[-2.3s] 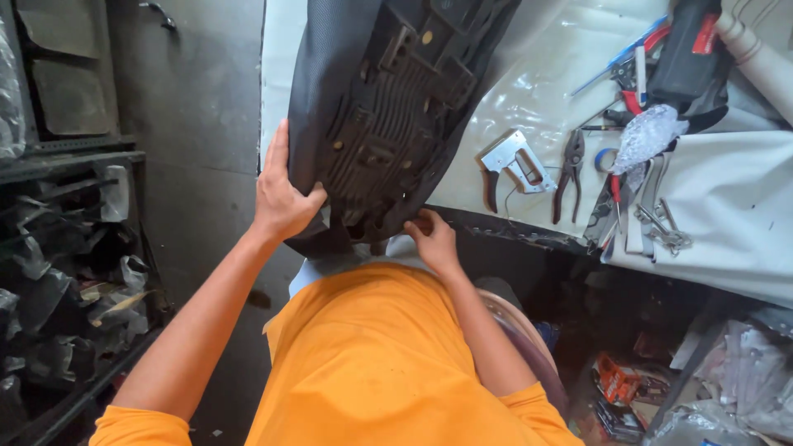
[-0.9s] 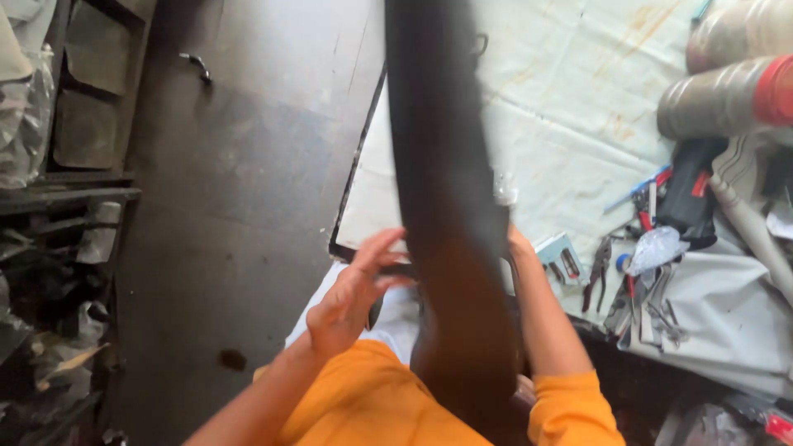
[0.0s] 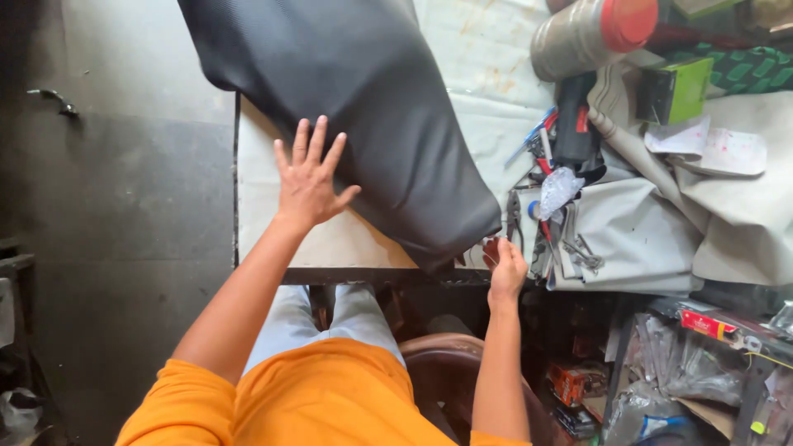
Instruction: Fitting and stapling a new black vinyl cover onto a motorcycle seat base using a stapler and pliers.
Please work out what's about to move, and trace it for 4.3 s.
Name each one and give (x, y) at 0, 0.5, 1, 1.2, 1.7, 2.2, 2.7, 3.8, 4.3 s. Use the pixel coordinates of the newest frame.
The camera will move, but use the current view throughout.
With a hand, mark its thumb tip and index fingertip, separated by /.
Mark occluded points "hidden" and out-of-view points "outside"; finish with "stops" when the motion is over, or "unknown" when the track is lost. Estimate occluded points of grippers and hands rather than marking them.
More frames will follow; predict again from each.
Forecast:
motorcycle seat with black vinyl cover: (347, 105) (341, 100) (312, 208) (303, 217) (329, 200) (324, 213) (324, 230) (317, 228) (317, 235)
left hand: (355, 193)/(343, 139) (252, 31)/(262, 45) (178, 265)/(212, 254) (264, 312)/(264, 337) (392, 197)/(336, 119) (392, 179)/(335, 140) (396, 157)/(342, 156) (401, 147)/(349, 138) (417, 127)/(378, 112)
right hand: (508, 242)/(494, 238) (478, 210)/(489, 219) (474, 164)/(489, 164) (453, 132)/(479, 117) (353, 265)/(377, 233) (362, 244)/(377, 207) (383, 193)/(398, 161) (422, 129)/(456, 112) (428, 114)/(461, 113)

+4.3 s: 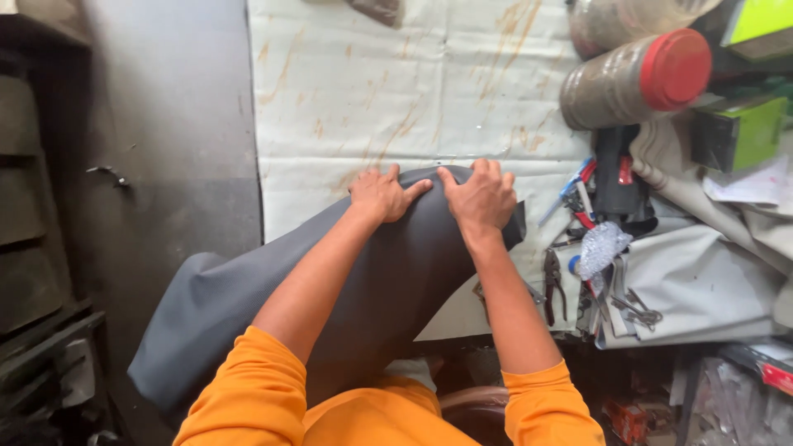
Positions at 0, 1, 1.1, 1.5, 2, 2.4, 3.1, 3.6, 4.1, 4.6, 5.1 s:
motorcycle seat with black vinyl cover: (335, 297) (318, 295) (324, 298) (320, 320) (298, 309) (296, 328) (382, 291) (390, 245) (370, 240) stops
left hand: (431, 183)/(392, 167) (434, 174)/(427, 166) (435, 177)/(428, 168) (432, 177)/(423, 170) (412, 193)/(400, 174) (417, 280)/(398, 232) (455, 282)/(465, 249) (451, 278)/(453, 255) (444, 277)/(447, 262) stops
right hand: (442, 171)/(476, 168) (393, 270)/(404, 242) (414, 230)/(435, 198) (418, 191)/(454, 184) (416, 189)/(451, 188) (429, 275)/(458, 258) (454, 277)/(463, 260) (458, 261)/(452, 259) (453, 265)/(452, 265) (440, 268)/(444, 267) (432, 266)/(426, 265)

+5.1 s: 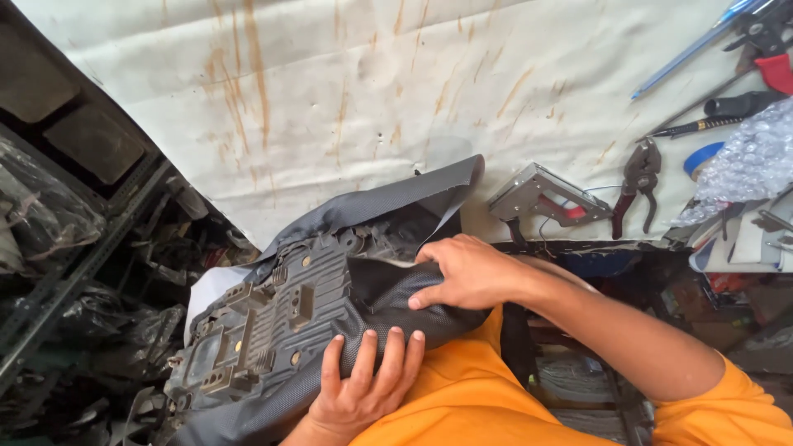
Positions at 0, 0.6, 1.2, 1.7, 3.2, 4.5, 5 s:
motorcycle seat with black vinyl cover: (291, 316) (299, 313) (296, 314) (281, 334) (262, 422) (263, 406) (268, 407)
left hand: (404, 362)/(415, 332) (406, 354)/(415, 328) (402, 353)/(412, 323) (424, 346)/(405, 320) (383, 367)/(379, 335) (390, 332)/(366, 307) (406, 349)/(401, 320)
right hand: (417, 302)/(423, 269) (445, 331)/(405, 290) (414, 283)/(414, 268) (406, 276)/(404, 263) (395, 351)/(427, 325) (400, 320)/(412, 328) (414, 335)/(417, 336)

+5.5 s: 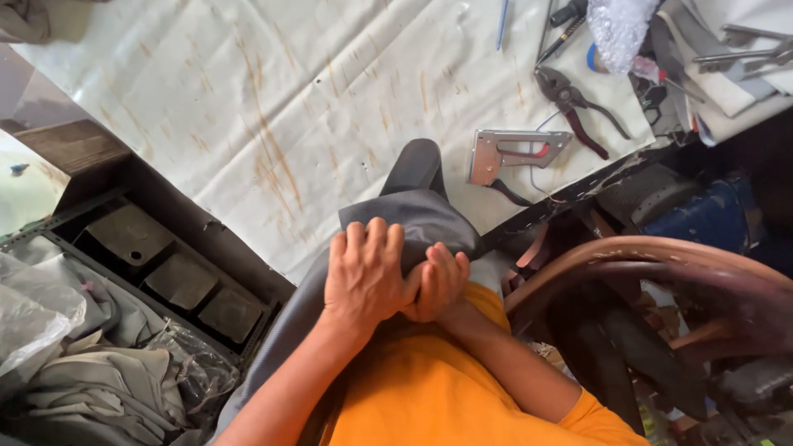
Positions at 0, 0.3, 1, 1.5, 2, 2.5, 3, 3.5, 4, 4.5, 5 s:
motorcycle seat with black vinyl cover: (316, 304) (317, 293) (318, 326) (287, 327) (309, 312) (318, 322) (315, 330) (307, 336) (304, 340) (303, 330) (302, 343)
metal staple gun with red handle: (514, 155) (514, 155) (514, 155) (514, 155) (514, 155) (513, 137) (476, 267) (443, 270) (443, 285) (450, 287) (448, 291)
left hand: (424, 264)/(391, 246) (408, 249)/(384, 248) (433, 232)/(396, 240) (429, 282)/(410, 271) (433, 304)/(433, 272) (440, 304)/(433, 270) (447, 308)/(437, 276) (442, 307)/(431, 279) (445, 319)/(426, 283) (440, 317)/(411, 275) (403, 325)/(357, 298)
right hand: (400, 287)/(432, 266) (401, 294)/(428, 251) (409, 261)/(424, 245) (426, 274)/(431, 250) (442, 283)/(436, 261) (504, 184)/(534, 122) (514, 272)/(486, 263) (464, 280)/(467, 256) (470, 291)/(470, 275) (481, 295)/(480, 288) (483, 302)/(494, 290)

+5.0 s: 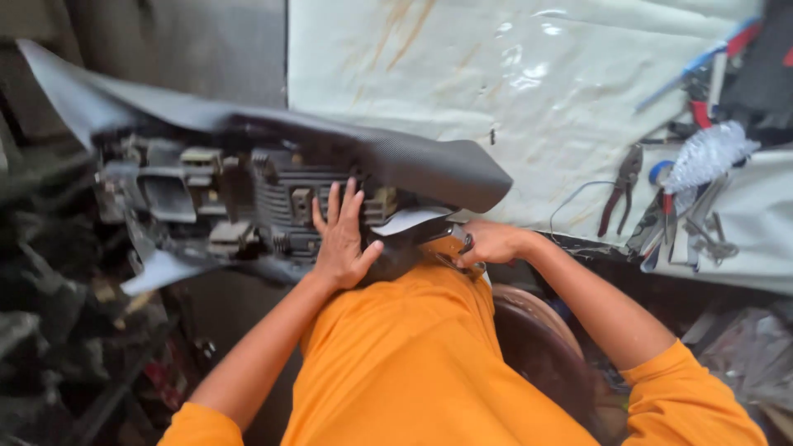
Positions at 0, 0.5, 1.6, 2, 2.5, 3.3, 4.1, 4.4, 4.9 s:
motorcycle seat with black vinyl cover: (260, 198) (245, 200) (237, 229) (232, 213) (213, 196) (190, 186) (394, 90) (394, 59) (419, 153)
metal staple gun with red handle: (454, 247) (387, 275) (370, 333) (368, 310) (383, 303) (559, 264) (559, 264) (559, 264) hidden
left hand: (382, 247)/(355, 196) (394, 264)/(363, 195) (403, 252)/(374, 186) (374, 263)/(351, 193) (215, 108)/(211, 93) (197, 87)/(139, 54) (258, 98)/(235, 75) (328, 207)/(316, 207) (296, 229)/(230, 165)
right hand: (461, 270)/(468, 264) (450, 294)/(448, 283) (458, 330)/(450, 299) (411, 248)/(405, 240) (401, 245)/(402, 249) (364, 242)/(340, 242) (451, 168)/(424, 155) (502, 97)/(489, 91) (426, 29)/outside

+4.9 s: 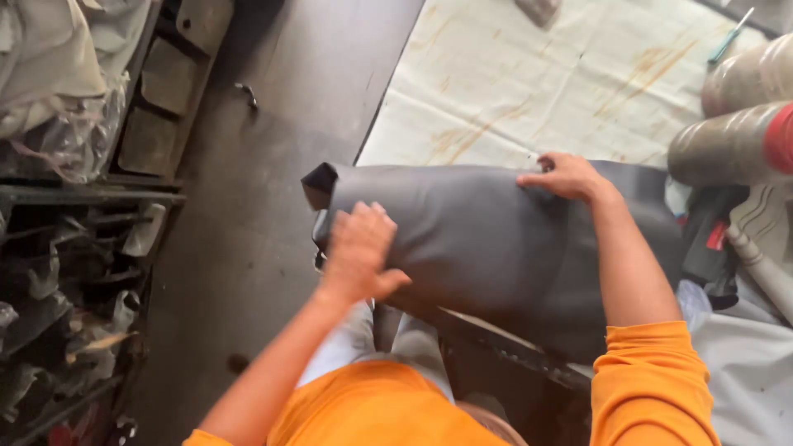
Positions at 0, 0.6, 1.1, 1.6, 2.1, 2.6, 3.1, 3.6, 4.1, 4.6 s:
motorcycle seat with black vinyl cover: (502, 254) (546, 250) (543, 231) (536, 234) (535, 231) (524, 235) (534, 240) (515, 252) (472, 274) (432, 280)
left hand: (405, 279)/(389, 219) (422, 268)/(371, 209) (427, 264)/(370, 212) (422, 254)/(362, 232) (401, 235)/(363, 251) (401, 240)/(376, 253) (407, 225)/(375, 236) (404, 213)/(373, 230) (410, 267)/(376, 256) (404, 272)/(369, 264)
right hand: (517, 187)/(533, 165) (455, 323)/(444, 294) (443, 302)/(432, 266) (445, 288)/(427, 253) (452, 289)/(411, 252) (436, 277)/(401, 231) (429, 234)/(406, 214) (473, 205)/(486, 185) (470, 299)/(504, 238) (424, 293)/(450, 237)

